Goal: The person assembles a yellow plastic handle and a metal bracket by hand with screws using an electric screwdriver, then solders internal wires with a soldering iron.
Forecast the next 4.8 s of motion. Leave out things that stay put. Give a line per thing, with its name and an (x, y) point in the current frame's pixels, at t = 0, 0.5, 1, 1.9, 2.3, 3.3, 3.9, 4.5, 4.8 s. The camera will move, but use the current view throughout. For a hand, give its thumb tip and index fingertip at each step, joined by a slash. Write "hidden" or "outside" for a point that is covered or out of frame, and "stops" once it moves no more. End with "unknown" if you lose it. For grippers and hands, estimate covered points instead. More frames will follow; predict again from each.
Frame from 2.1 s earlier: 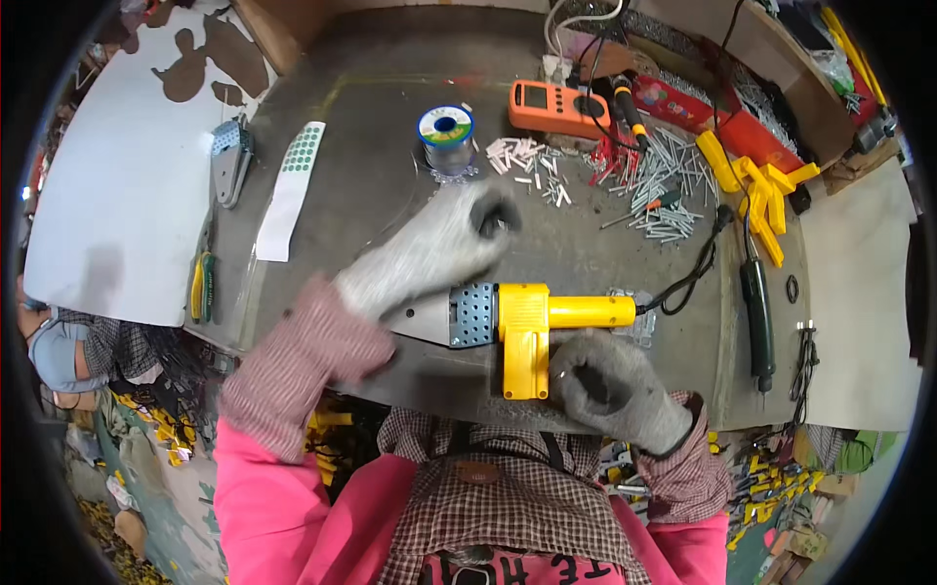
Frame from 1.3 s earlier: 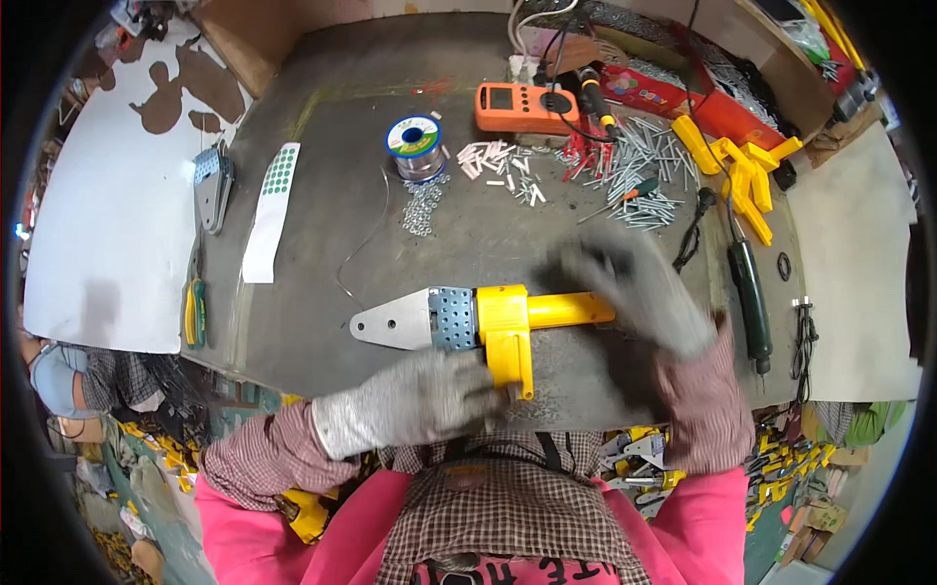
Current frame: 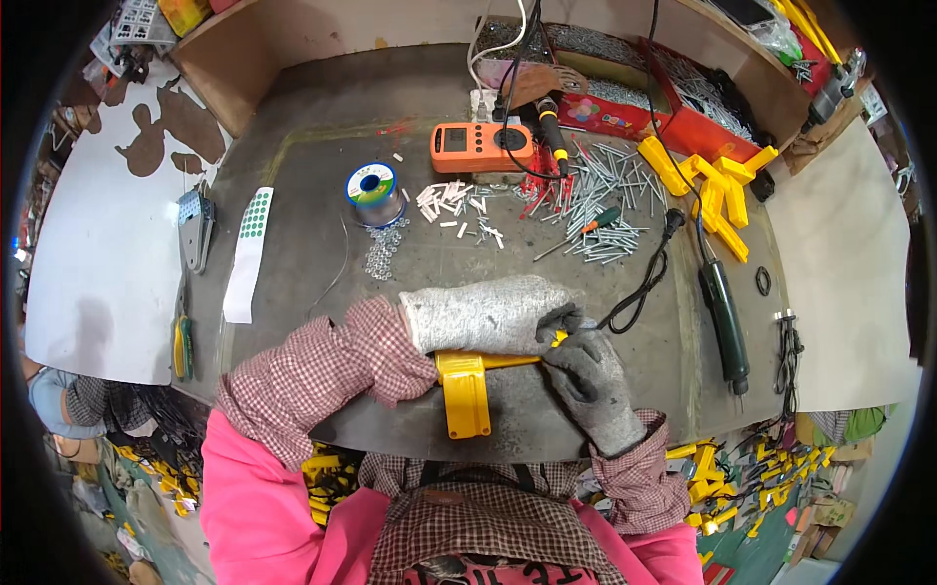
yellow pipe welder with metal plate and cord: (463, 366) (462, 376) (461, 378) (463, 359) (454, 357) (456, 352) (461, 389) (499, 357) (472, 389)
dark green electric screwdriver: (723, 322) (723, 322) (723, 322) (723, 322) (723, 322) (723, 322) (723, 322) (736, 302) (733, 298)
left hand: (553, 341)/(565, 320) (535, 341)/(540, 331) (543, 341)/(550, 324) (450, 332)/(462, 317) (464, 340)/(481, 315) (493, 313)/(508, 294) (482, 349)/(504, 330) (489, 362)/(520, 334) (500, 357)/(536, 331)
right hand: (552, 372)/(554, 356) (550, 370)/(553, 357) (549, 371)/(552, 358) (550, 365)/(541, 329) (596, 324)/(602, 286) (601, 389)/(596, 370) (498, 388)/(480, 368) (720, 322)/(739, 294) (792, 308)/(729, 228)

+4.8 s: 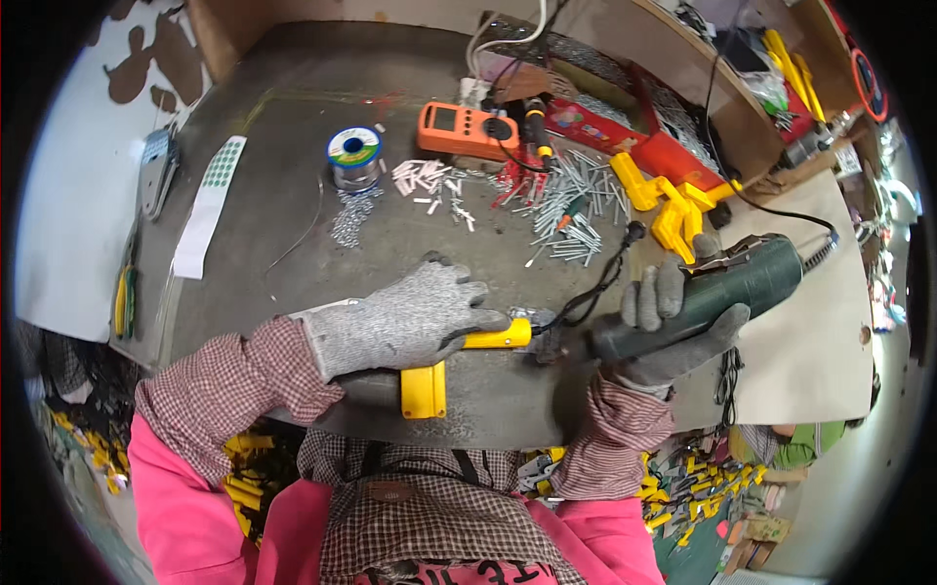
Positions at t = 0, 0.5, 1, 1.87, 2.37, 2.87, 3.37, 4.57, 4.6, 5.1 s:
yellow pipe welder with metal plate and cord: (425, 373) (425, 382) (467, 337) (493, 333) (393, 329) (386, 319) (385, 322) (438, 353) (439, 353) (428, 334)
dark green electric screwdriver: (695, 300) (649, 313) (628, 340) (641, 311) (629, 343) (517, 481) (514, 475) (586, 271) (574, 271) (556, 345)
left hand: (456, 343)/(493, 319) (464, 339)/(494, 313) (450, 355)/(471, 321) (468, 359)/(486, 326) (467, 373)/(484, 336) (491, 354)/(489, 332) (496, 356)/(489, 337) (455, 382)/(458, 319) (457, 382)/(457, 321) (455, 383)/(451, 328)
right hand: (748, 314)/(696, 241) (672, 358)/(619, 279) (583, 356)/(562, 331) (675, 359)/(608, 275) (618, 322)/(576, 266) (492, 448)/(435, 436) (444, 483)/(404, 441) (632, 360)/(555, 247) (599, 333)/(535, 245) (486, 354)/(461, 338)

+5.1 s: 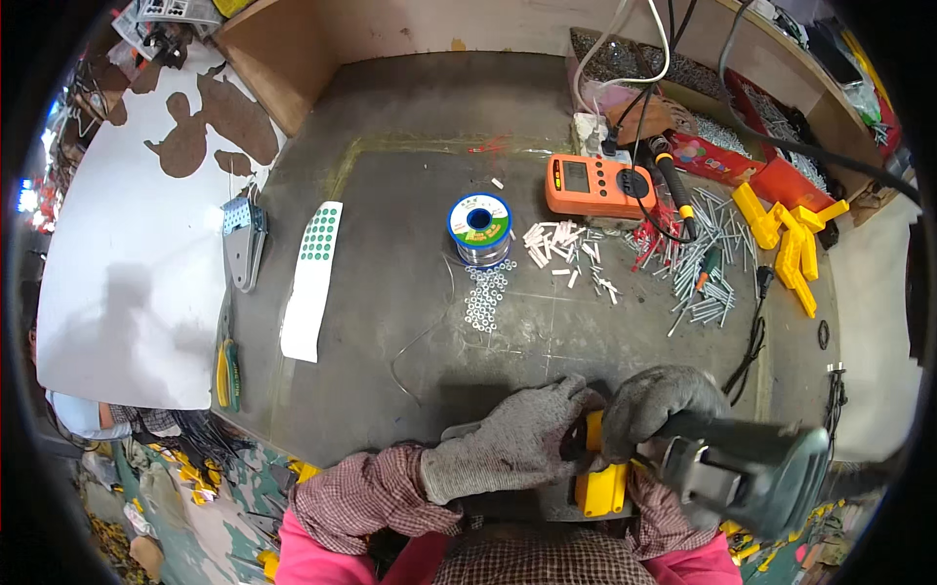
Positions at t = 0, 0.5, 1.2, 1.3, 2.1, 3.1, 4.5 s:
yellow pipe welder with metal plate and cord: (597, 446) (617, 481) (628, 450) (625, 448) (607, 435) (592, 438) (581, 428)
dark green electric screwdriver: (717, 461) (766, 406) (739, 402) (738, 402) (737, 403) (723, 390) (721, 431)
left hand: (604, 465)/(600, 404) (478, 332)/(480, 319) (543, 429)/(541, 421) (545, 429)/(543, 421) (548, 439)/(546, 422) (554, 474)/(578, 401) (519, 350)/(514, 336)
right hand: (650, 461)/(627, 445) (815, 473)/(805, 338) (797, 390)/(784, 369) (800, 391)/(786, 368) (801, 393)/(789, 376) (778, 378)/(763, 358) (782, 426)/(778, 386)

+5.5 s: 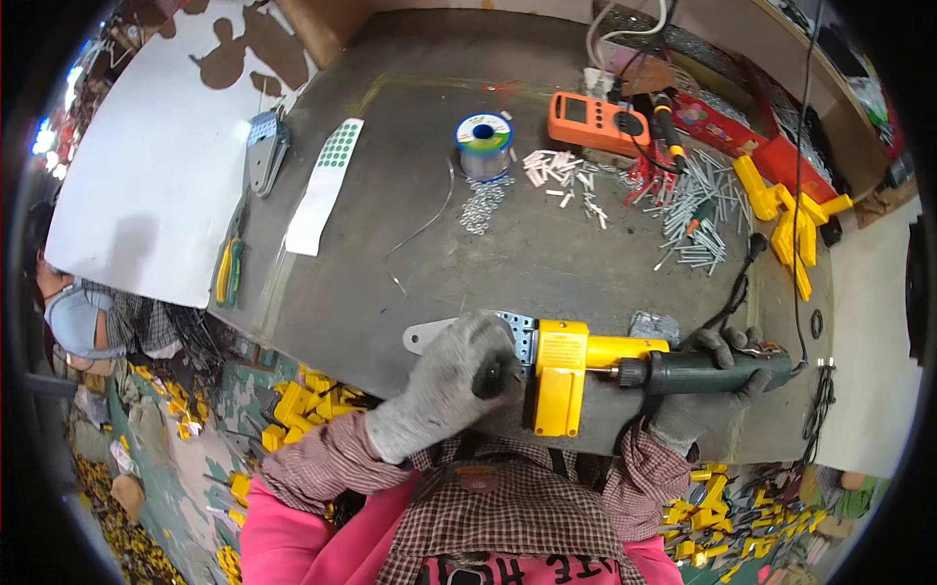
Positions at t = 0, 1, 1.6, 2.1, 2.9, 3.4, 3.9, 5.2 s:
yellow pipe welder with metal plate and cord: (561, 351) (562, 356) (560, 351) (560, 351) (557, 344) (554, 327) (468, 304) (468, 304)
dark green electric screwdriver: (703, 371) (699, 373) (709, 362) (721, 339) (712, 327) (706, 331) (768, 358) hidden
white sheet of green dot stickers: (322, 186) (322, 186) (322, 186) (322, 186) (322, 186) (322, 186) (322, 186) (357, 171)
left hand: (507, 365)/(499, 347) (511, 385)/(520, 367) (492, 305)/(491, 289) (474, 264)/(468, 248) (507, 355)/(515, 335) (501, 367)/(517, 339) (423, 363)/(424, 333) (354, 191)/(332, 149)
right hand: (766, 375)/(758, 338) (772, 380)/(758, 362) (777, 367)/(762, 333) (775, 336)/(764, 309) (777, 345)/(755, 305) (774, 344)/(748, 317) (787, 355)/(787, 310) (621, 127)/(626, 117)

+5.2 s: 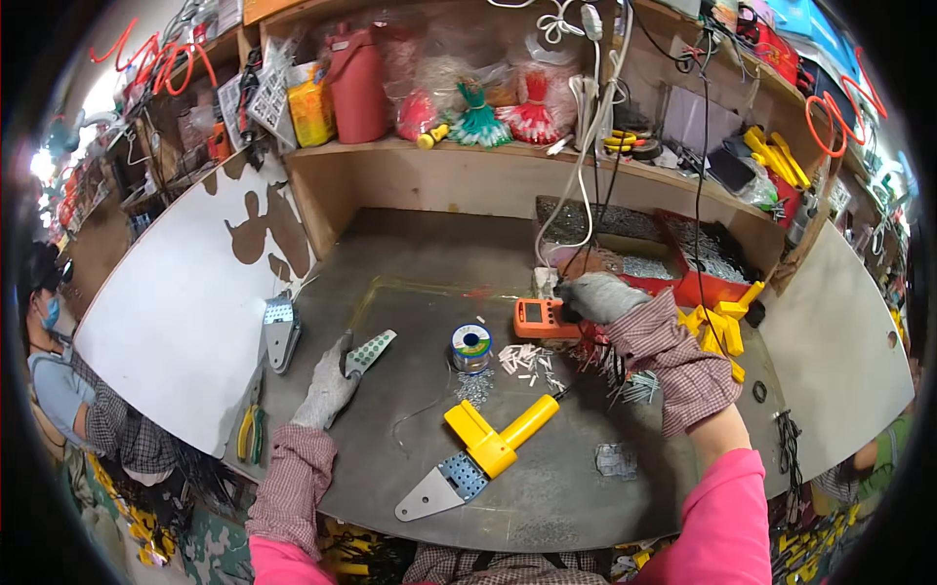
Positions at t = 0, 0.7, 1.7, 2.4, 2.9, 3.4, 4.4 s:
yellow pipe welder with metal plate and cord: (490, 450) (490, 450) (490, 450) (490, 450) (508, 445) (456, 442) hidden
white sheet of green dot stickers: (363, 355) (424, 388) (414, 394) (414, 386) (398, 367) stops
left hand: (361, 372)/(340, 333) (421, 392)/(419, 370) (408, 408)/(410, 389) (390, 397)/(388, 374) (478, 491)/(477, 443) (500, 443)/(504, 428) (259, 391)/(248, 373)
right hand: (570, 309)/(572, 298) (433, 384)/(435, 363) (424, 402)/(426, 382) (455, 392)/(457, 383) (553, 344)/(544, 336) (592, 280)/(597, 282) (533, 528)/(516, 513)

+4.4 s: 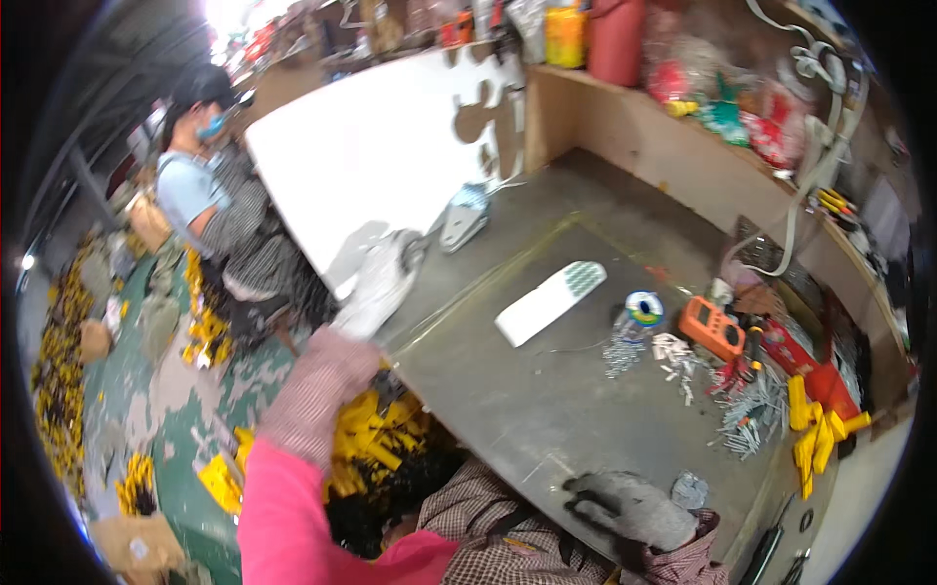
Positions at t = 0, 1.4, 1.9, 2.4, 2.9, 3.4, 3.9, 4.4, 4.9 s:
metal heating plate with perforated bracket: (466, 216) (607, 450) (611, 447) (577, 449) (572, 461) (567, 471) hidden hidden hidden
black ring gasket: (807, 519) (753, 487) (668, 497) hidden hidden hidden hidden hidden hidden
yellow plastic handle housing: hidden (829, 424) (829, 424) (849, 438) (626, 509) (626, 509) (617, 509) (606, 523) (618, 515)
long silver screw: hidden hidden hidden hidden hidden (722, 487) (645, 527) (636, 538) hidden
left hand: (399, 265)/(395, 245) (653, 493)/(662, 476) (637, 508)/(667, 479) (608, 511)/(631, 474) (646, 481)/(650, 459) (706, 429)/(707, 425) (677, 504)/(680, 494) (630, 519)/(647, 512) (622, 514)/(656, 485)
right hand: (581, 510)/(574, 489) (743, 505)/(749, 490) (660, 501)/(664, 485) (830, 440)/(836, 438) (738, 455)/(736, 434) (731, 487)/(738, 474) (648, 539)/(654, 528) (636, 552)/(639, 536) (613, 553)/(621, 526)

